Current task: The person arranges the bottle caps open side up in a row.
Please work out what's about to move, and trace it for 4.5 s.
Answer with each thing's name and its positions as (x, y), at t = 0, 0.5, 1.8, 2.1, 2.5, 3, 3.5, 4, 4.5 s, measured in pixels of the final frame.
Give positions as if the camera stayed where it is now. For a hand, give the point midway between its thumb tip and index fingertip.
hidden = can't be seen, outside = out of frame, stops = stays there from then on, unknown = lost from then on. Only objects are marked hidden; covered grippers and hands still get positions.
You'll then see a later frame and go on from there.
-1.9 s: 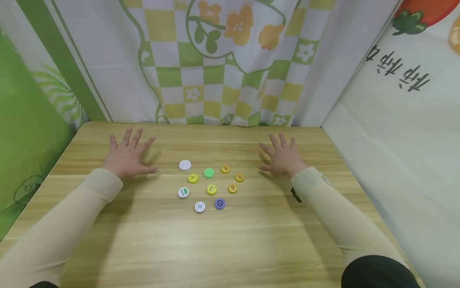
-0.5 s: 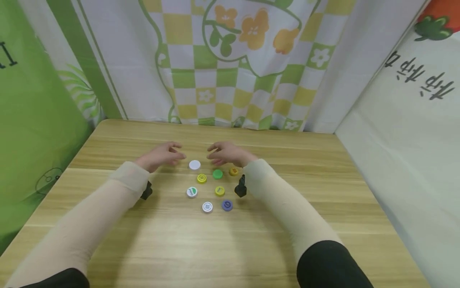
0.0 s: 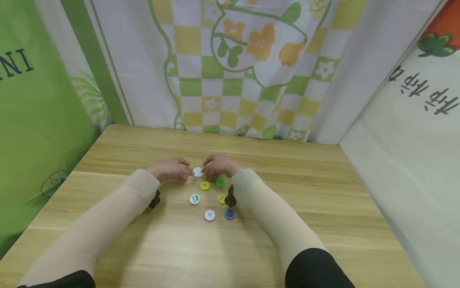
large plain white bottle cap: (198, 172) (197, 171) (194, 172) (196, 173) (196, 174) (194, 168) (186, 163) (184, 160) (184, 159)
left hand: (195, 169) (197, 171) (194, 162) (194, 164) (194, 167) (193, 160) (185, 156) (184, 154) (181, 153)
right hand: (207, 170) (205, 173) (198, 164) (200, 164) (204, 169) (201, 168) (193, 165) (193, 162) (198, 155)

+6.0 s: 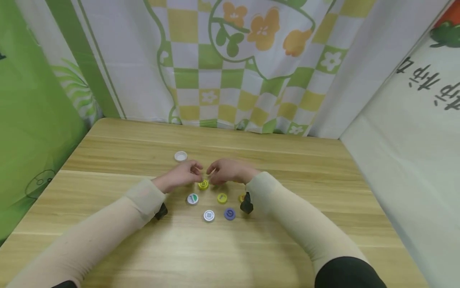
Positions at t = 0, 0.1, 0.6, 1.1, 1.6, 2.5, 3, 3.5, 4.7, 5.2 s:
bright yellow printed bottle cap: (203, 185) (204, 184) (205, 183) (201, 174) (199, 160) (193, 151) (193, 150) (193, 156) hidden (192, 156)
left hand: (207, 174) (206, 177) (207, 183) (204, 175) (201, 162) (193, 148) (194, 146) (196, 149) (200, 155) (218, 171)
right hand: (213, 178) (213, 181) (212, 186) (208, 178) (205, 162) (200, 151) (200, 149) (201, 155) (208, 153) (225, 171)

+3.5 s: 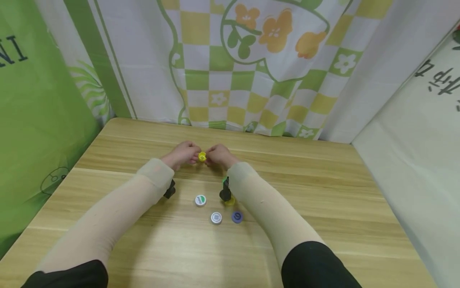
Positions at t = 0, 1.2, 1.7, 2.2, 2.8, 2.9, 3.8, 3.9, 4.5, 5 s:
green bottle cap: (225, 181) (225, 181) (225, 181) (227, 182) (225, 182) (225, 181) (218, 161) (217, 160) (213, 155) (212, 155)
left hand: (204, 151) (208, 156) (227, 173) (229, 181) (227, 183) (227, 181) (218, 158) (217, 157) (213, 150) (212, 147)
right hand: (210, 156) (216, 155) (233, 173) (233, 182) (230, 184) (229, 184) (225, 161) (224, 160) (222, 154) (221, 153)

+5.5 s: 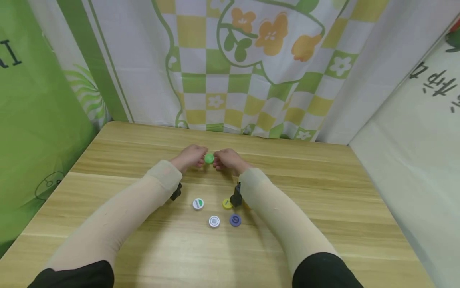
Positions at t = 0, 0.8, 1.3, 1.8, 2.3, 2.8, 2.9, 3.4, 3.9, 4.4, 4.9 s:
white bottle cap with green logo: (198, 204) (198, 204) (198, 204) (198, 204) (198, 204) (198, 203) (198, 202) (199, 199) (199, 187) (203, 170) (209, 161)
left hand: (211, 152) (204, 154) (204, 154) (206, 161) (200, 185) (199, 198) (199, 197) (199, 195) (200, 185) (204, 167) (209, 158)
right hand: (217, 157) (214, 159) (215, 158) (219, 159) (209, 190) (205, 202) (204, 202) (205, 203) (205, 188) (210, 171) (216, 159)

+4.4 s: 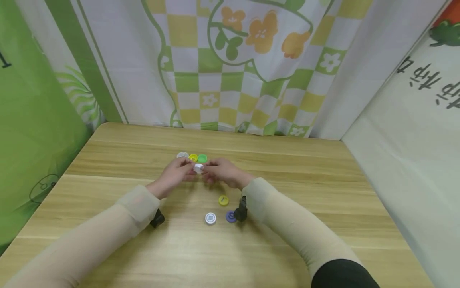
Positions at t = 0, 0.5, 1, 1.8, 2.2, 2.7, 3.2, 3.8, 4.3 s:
white bottle cap with green logo: (198, 168) (203, 159) (207, 156) (212, 153) (211, 156) stops
left hand: (199, 165) (203, 156) (208, 151) (213, 143) (214, 145) (216, 147) (213, 147) (213, 146) (225, 161)
right hand: (205, 169) (210, 157) (215, 154) (220, 153) (219, 154) (220, 156) (220, 156) (223, 155) (230, 164)

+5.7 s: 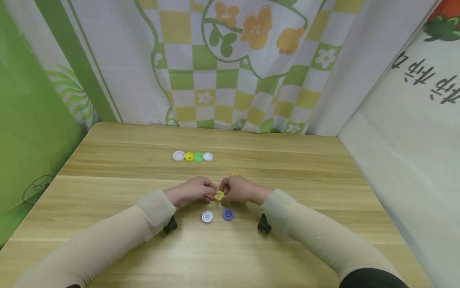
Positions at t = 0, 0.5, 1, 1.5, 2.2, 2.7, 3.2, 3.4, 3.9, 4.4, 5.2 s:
yellow bottle cap: (219, 195) (213, 181) (213, 173) (213, 166) (216, 158) stops
left hand: (220, 192) (216, 182) (216, 168) (214, 161) (217, 152) (220, 150) stops
right hand: (225, 197) (220, 181) (220, 171) (220, 164) (224, 156) stops

